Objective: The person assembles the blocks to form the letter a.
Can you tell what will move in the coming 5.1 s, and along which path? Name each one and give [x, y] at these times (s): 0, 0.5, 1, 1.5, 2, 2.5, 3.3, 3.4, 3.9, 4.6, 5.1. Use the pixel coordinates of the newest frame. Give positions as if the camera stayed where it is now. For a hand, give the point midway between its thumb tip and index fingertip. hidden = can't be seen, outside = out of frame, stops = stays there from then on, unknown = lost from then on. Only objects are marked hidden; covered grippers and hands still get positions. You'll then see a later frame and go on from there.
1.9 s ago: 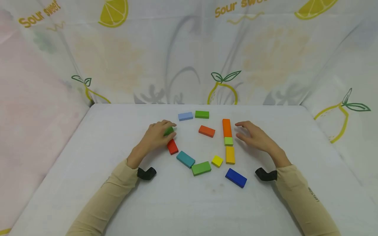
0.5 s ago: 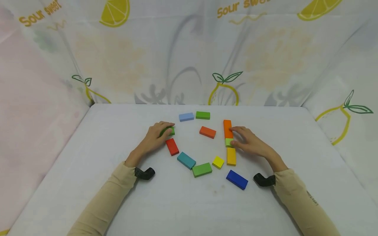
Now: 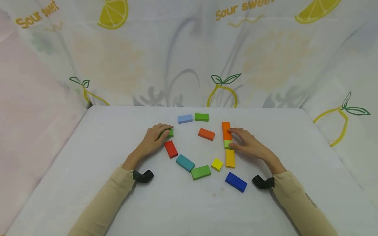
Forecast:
left hand: [167, 130] [168, 131] [167, 131] [167, 131] [180, 132] [205, 136] [206, 136] [205, 135] [206, 132] [206, 130] [204, 130]

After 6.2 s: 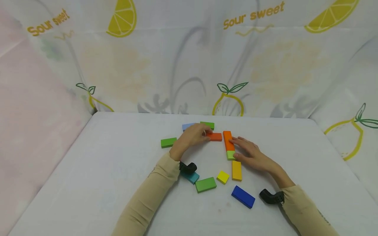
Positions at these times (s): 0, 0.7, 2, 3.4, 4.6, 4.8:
green rectangular block: [207, 125] [207, 125] [207, 125] [202, 127] [201, 134] [201, 134]
left hand: [208, 137] [210, 135] [210, 135] [199, 131] [198, 135] [198, 135]

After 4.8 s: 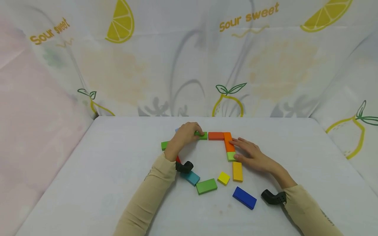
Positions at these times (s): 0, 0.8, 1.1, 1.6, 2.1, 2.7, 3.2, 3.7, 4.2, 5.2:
light blue block: [178, 130] [178, 130] [178, 130] [178, 130] [178, 130] [178, 130] [183, 128] [184, 128] [184, 128] [195, 127]
left hand: [198, 137] [201, 136] [202, 136] [203, 137] [200, 129] [183, 127] [183, 128] [182, 129] [182, 129] [193, 128]

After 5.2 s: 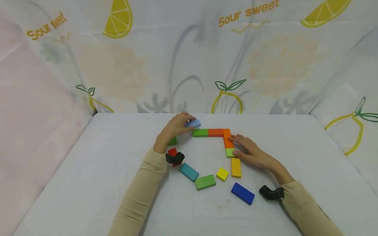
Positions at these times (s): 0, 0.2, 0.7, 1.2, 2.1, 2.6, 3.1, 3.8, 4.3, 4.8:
light blue block: [193, 124] [200, 127] [212, 142] [217, 150] [218, 152] stops
left hand: [192, 125] [199, 128] [211, 144] [217, 151] [219, 154] stops

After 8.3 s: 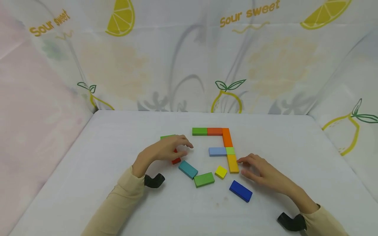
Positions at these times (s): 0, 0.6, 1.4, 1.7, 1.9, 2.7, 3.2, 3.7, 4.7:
dark blue block: [241, 191] [240, 190] [241, 191] [238, 189] [235, 184] [223, 171] [222, 161] [217, 155] [205, 151]
left hand: [186, 152] [189, 163] [176, 155] stops
right hand: [236, 168] [239, 193] [237, 195] [234, 191] [232, 188] [222, 174] [220, 164] [215, 157] [203, 153]

